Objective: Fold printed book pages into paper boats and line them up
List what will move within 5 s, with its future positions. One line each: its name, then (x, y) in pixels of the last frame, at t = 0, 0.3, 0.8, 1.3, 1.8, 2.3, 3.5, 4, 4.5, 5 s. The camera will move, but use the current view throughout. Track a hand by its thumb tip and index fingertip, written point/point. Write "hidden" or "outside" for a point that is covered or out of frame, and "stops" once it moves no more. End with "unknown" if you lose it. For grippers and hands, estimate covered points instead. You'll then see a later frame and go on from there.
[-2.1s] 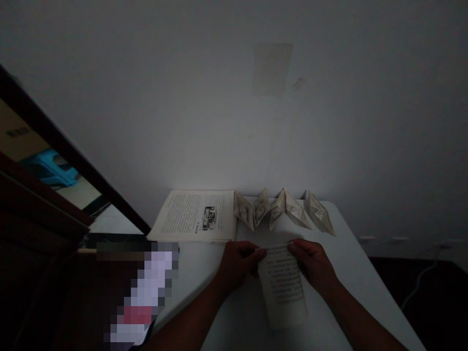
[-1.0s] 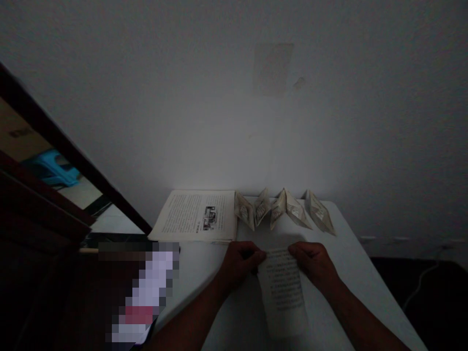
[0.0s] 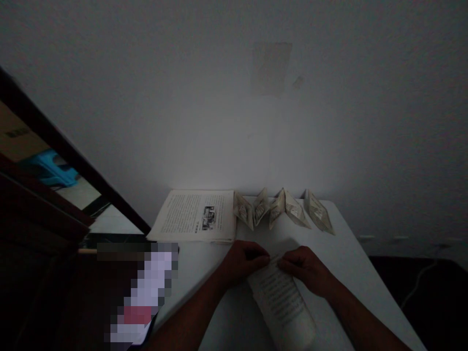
printed book page: (282, 297) (280, 302) (274, 285) (268, 265) (278, 272) (278, 266) (269, 269) (265, 272) (266, 265) (262, 265)
left hand: (270, 261)/(270, 261) (271, 261)/(270, 265) (257, 243)/(255, 252) (245, 233)/(244, 241) (257, 255)/(254, 260) (257, 256)/(258, 257) (250, 253)/(248, 260) (254, 284)/(251, 251) (258, 274)/(258, 255) (259, 288)/(257, 255)
right hand: (279, 264)/(294, 279) (275, 270)/(291, 283) (280, 266)/(294, 282) (292, 251)/(297, 267) (290, 245)/(293, 257) (290, 244)/(292, 247) (272, 268)/(269, 260) (270, 269)/(268, 263) (274, 259)/(272, 253) (267, 269)/(257, 264)

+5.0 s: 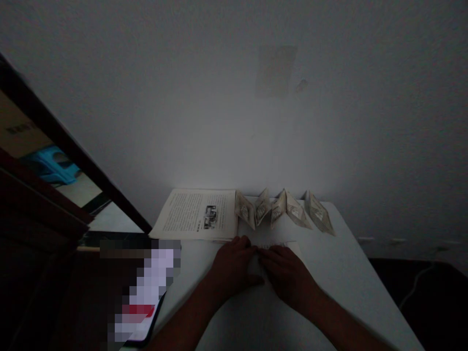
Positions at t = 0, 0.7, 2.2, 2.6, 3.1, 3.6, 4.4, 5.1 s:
printed book page: (263, 263) (261, 261) (273, 261) (278, 260) (277, 262) (278, 258) (270, 256) (273, 254)
left hand: (260, 286)/(259, 253) (261, 285)/(259, 250) (269, 284)/(265, 248) (268, 288)/(264, 249) (272, 293)/(269, 257) (271, 273)/(266, 261) (254, 251)/(251, 254) (252, 260)/(256, 254)
right hand: (268, 268)/(259, 262) (271, 266)/(263, 257) (274, 272)/(280, 244) (280, 269)/(294, 240) (290, 262)/(289, 239) (294, 270)/(285, 262) (279, 291)/(267, 281) (278, 290)/(272, 288)

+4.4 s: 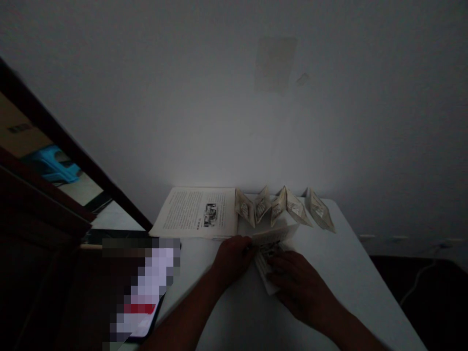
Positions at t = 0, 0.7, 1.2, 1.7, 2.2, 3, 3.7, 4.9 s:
printed book page: (270, 253) (273, 252) (274, 250) (274, 249) (283, 246) (288, 245) (287, 242) (285, 242)
left hand: (254, 248)/(251, 252) (252, 258)/(256, 252) (253, 256)/(261, 248) (253, 256)/(259, 250) (278, 279)/(279, 266) (291, 291)/(286, 258) (289, 290)/(280, 256) (290, 288)/(282, 258)
right hand: (279, 289)/(267, 278) (278, 288)/(271, 286) (284, 262)/(288, 276) (283, 257)/(287, 271) (290, 253)/(295, 267) (296, 250)/(298, 260) stops

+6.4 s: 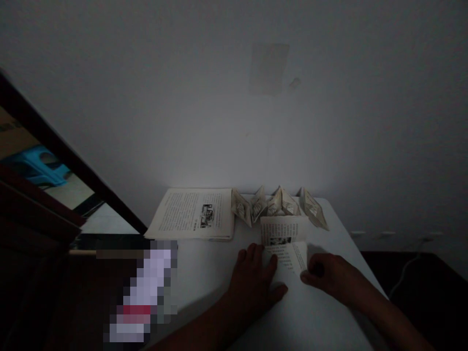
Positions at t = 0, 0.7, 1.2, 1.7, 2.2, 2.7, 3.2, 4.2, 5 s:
printed book page: (284, 244) (285, 254) (287, 261) (281, 280) (276, 269) (278, 260) (267, 260) (262, 260) (256, 258)
left hand: (286, 290)/(277, 258) (260, 252)/(255, 244) (259, 253)/(261, 248) (260, 255)/(261, 253) (253, 270)/(257, 268) (260, 272)/(251, 271) unknown
right hand: (305, 275)/(314, 279) (298, 248)/(300, 250) (297, 258)/(299, 251) (300, 266)/(289, 262) (293, 281)/(281, 270) (290, 274)/(286, 271) (281, 272)/(278, 270) (278, 266)/(288, 273) (250, 275)/(259, 276)

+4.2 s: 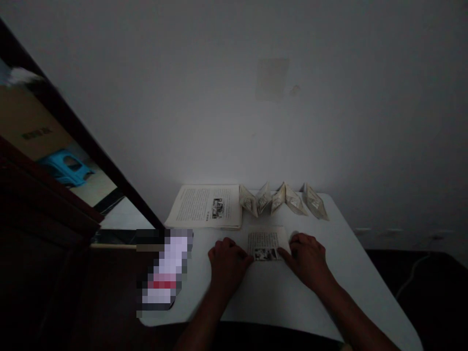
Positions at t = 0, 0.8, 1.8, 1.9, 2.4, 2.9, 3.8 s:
printed book page: (267, 245) (262, 242) (266, 246) (266, 246) (266, 242) (268, 250) (269, 256)
left hand: (251, 258)/(246, 258) (252, 258)/(246, 258) (245, 259)/(244, 257) (245, 258)/(243, 256) (245, 255)/(240, 237) (235, 241)/(235, 233) (254, 254)/(253, 256)
right hand: (281, 250)/(291, 256) (257, 256)/(265, 258) (291, 258)/(296, 262) (293, 258)/(298, 262) (290, 242)/(287, 234) (288, 246)/(288, 234) (286, 275)/(269, 265)

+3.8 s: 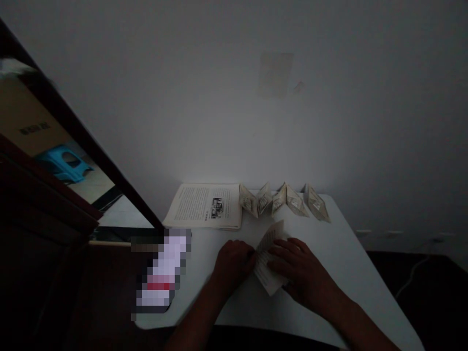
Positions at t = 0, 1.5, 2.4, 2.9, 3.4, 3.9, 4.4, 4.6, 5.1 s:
printed book page: (270, 258) (270, 251) (274, 240) stops
left hand: (254, 256)/(253, 257) (247, 263)/(248, 261) (267, 270)/(273, 257) (267, 269)/(267, 249) (268, 269)/(265, 248) (268, 269)/(265, 246) (269, 270)/(265, 245) (266, 269)/(261, 244) (262, 269)/(257, 246)
right hand: (287, 278)/(269, 268) (276, 261)/(277, 270) (278, 245)/(281, 258) (282, 243)/(285, 253) stops

